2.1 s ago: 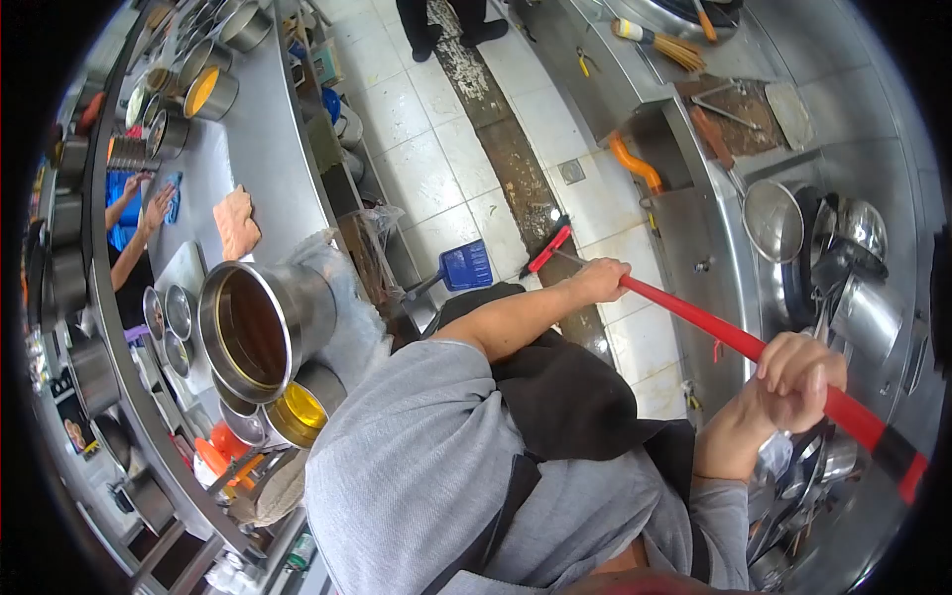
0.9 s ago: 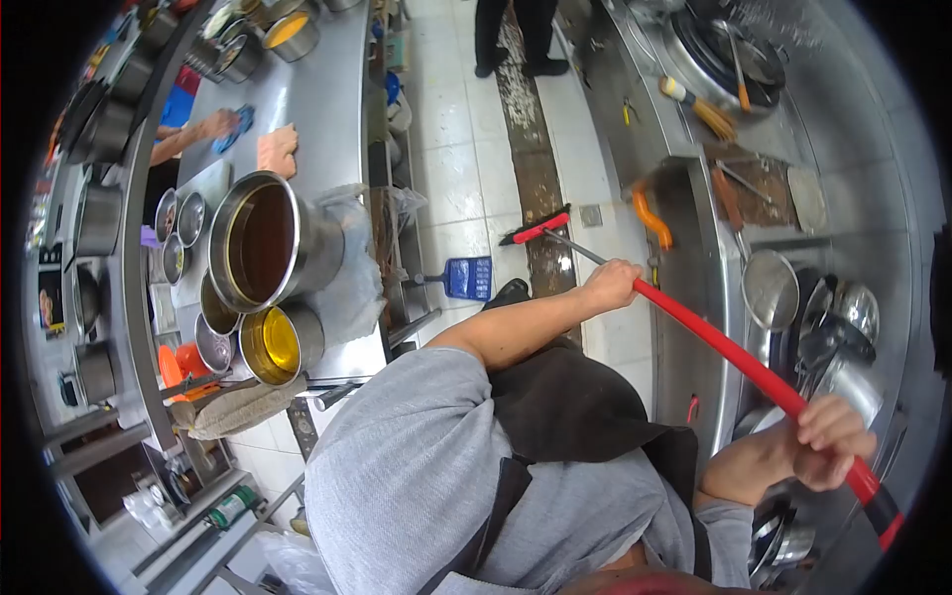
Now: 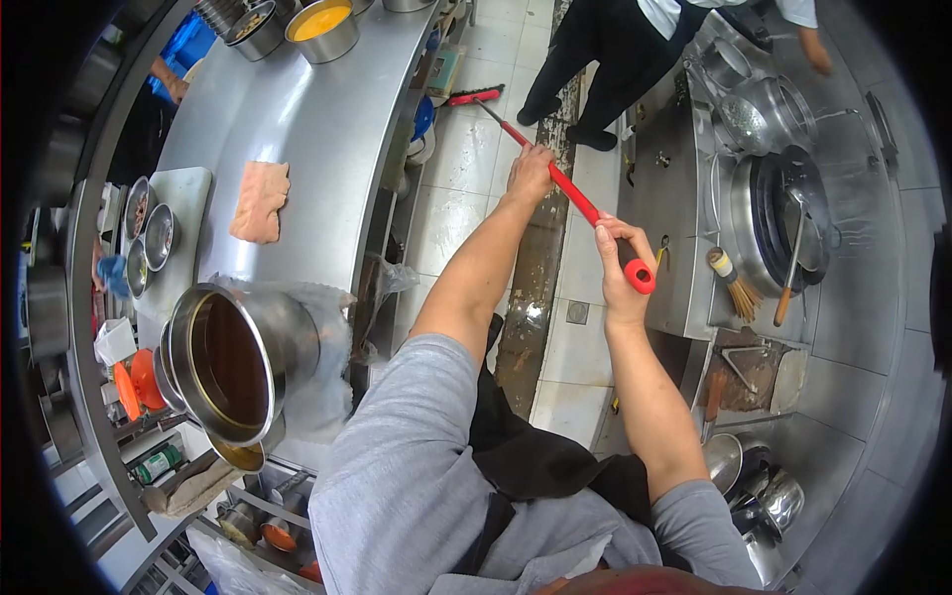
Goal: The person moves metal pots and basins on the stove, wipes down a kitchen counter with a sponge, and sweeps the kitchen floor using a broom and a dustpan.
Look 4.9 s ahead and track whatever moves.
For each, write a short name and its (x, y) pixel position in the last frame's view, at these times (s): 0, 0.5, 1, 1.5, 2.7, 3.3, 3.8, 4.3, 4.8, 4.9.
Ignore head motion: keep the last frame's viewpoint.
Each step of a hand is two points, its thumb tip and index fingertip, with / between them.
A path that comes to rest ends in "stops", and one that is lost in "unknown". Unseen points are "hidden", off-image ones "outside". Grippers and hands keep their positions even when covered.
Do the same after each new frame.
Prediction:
red-handled broom: (565, 183) (642, 293) (647, 532) (605, 573) stops
left hand: (554, 169)/(552, 163) (622, 278)/(619, 273) (629, 483)/(627, 472) (582, 510)/(578, 499) (583, 516)/(583, 505) stops
right hand: (601, 233)/(604, 235) (750, 407)/(755, 406) outside outside outside outside stops

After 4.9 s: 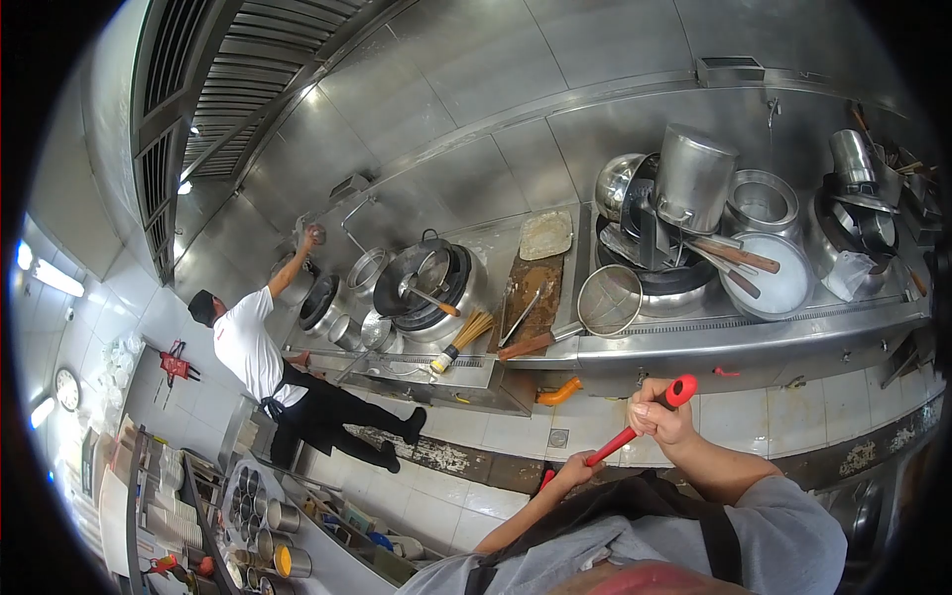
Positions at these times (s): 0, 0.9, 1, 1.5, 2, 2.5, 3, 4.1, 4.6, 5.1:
red-handled broom: (613, 446) (613, 446) (610, 447) (610, 444) (609, 443) (607, 441) (620, 452) (634, 454) (574, 451) (659, 446)
left hand: (604, 465)/(602, 460) (603, 465)/(601, 462) (603, 465)/(600, 462) (602, 464)/(600, 461) (603, 462)/(601, 458) (600, 462)/(597, 459) (626, 469)/(625, 465) (651, 469)/(652, 469) (573, 457)/(565, 454) (685, 462)/(681, 462)

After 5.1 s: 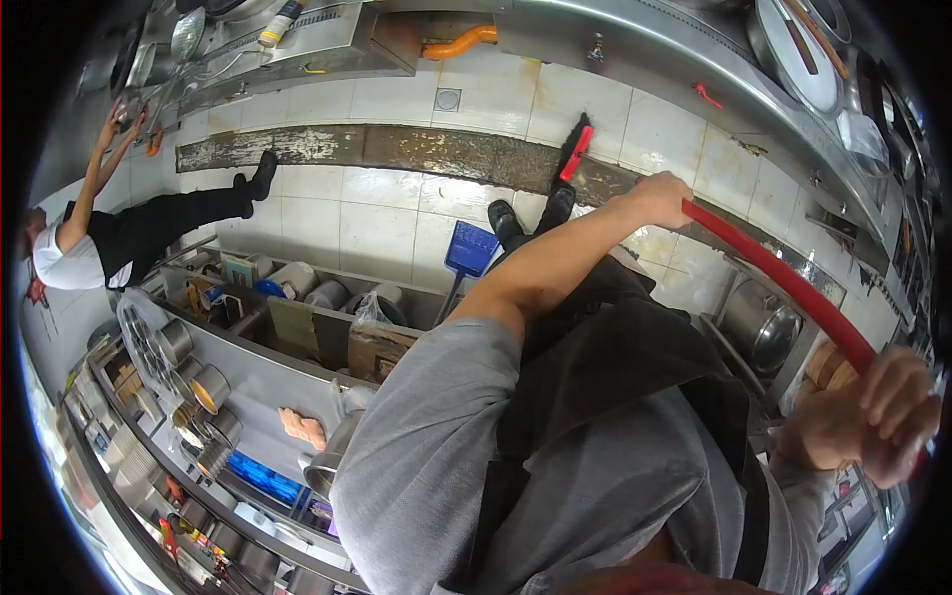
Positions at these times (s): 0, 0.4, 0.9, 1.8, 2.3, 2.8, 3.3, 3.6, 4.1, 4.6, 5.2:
red-handled broom: (711, 222) (691, 164) (773, 271) (737, 291) (753, 331) (786, 369) (851, 330) (848, 342) (805, 380) (766, 433) (740, 443)
left hand: (687, 217)/(678, 212) (636, 153)/(633, 143) (726, 255)/(723, 248) (673, 250)/(672, 243) (707, 275)/(705, 265) (750, 321)/(751, 315) (807, 294)/(809, 294) (802, 309)/(803, 308) (764, 364)/(765, 365) (723, 402)/(726, 400) (698, 409)/(701, 404)
right hand: (909, 460)/(896, 451) (880, 356)/(873, 350) (894, 439)/(878, 445) (819, 418)/(810, 418) (782, 462)/(773, 464) (780, 519)/(772, 516) (881, 437)/(875, 433) (883, 449)/(878, 441) (838, 453)/(833, 446) (763, 589)/(759, 579) outside

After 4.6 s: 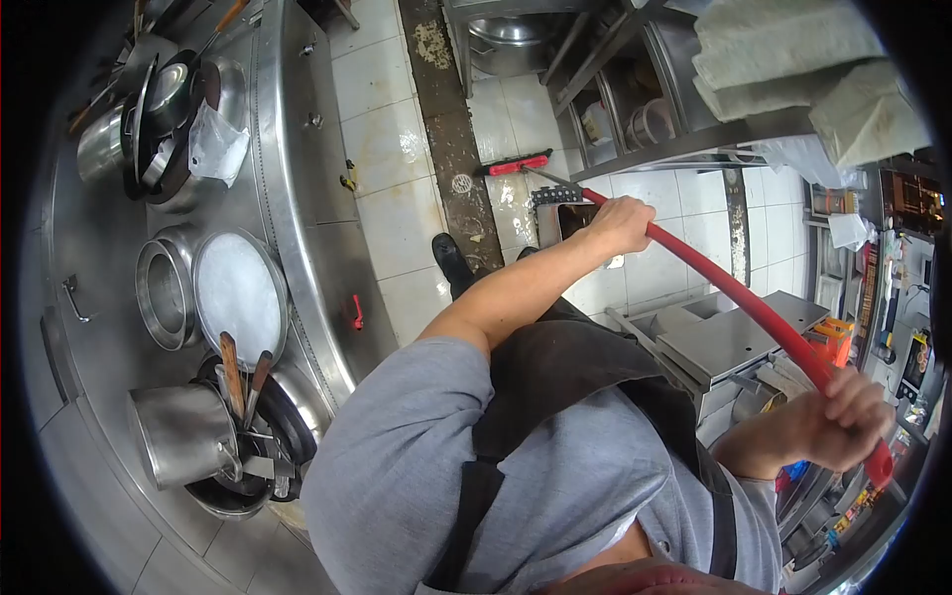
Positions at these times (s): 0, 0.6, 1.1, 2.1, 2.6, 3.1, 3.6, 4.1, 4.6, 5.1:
red-handled broom: (672, 244) (691, 277) (689, 270) (737, 340) (707, 334) (707, 332) (659, 324) (619, 377) (480, 297) (573, 359)
left hand: (646, 234)/(642, 228) (661, 262)/(656, 256) (636, 244)/(634, 235) (666, 284)/(664, 276) (653, 295)/(647, 288) (662, 313)/(659, 306) (623, 299)/(622, 294) (609, 348)/(609, 341) (471, 257)/(466, 252) (555, 316)/(548, 313)
right hand: (881, 417)/(857, 424) (874, 433)/(857, 432) (858, 399)/(834, 405) (824, 436)/(817, 438) (789, 454)/(786, 452) (823, 460)/(810, 467) (784, 474)/(772, 479) (756, 583)/(744, 581) (653, 424)/(653, 431) (839, 442)/(833, 432)

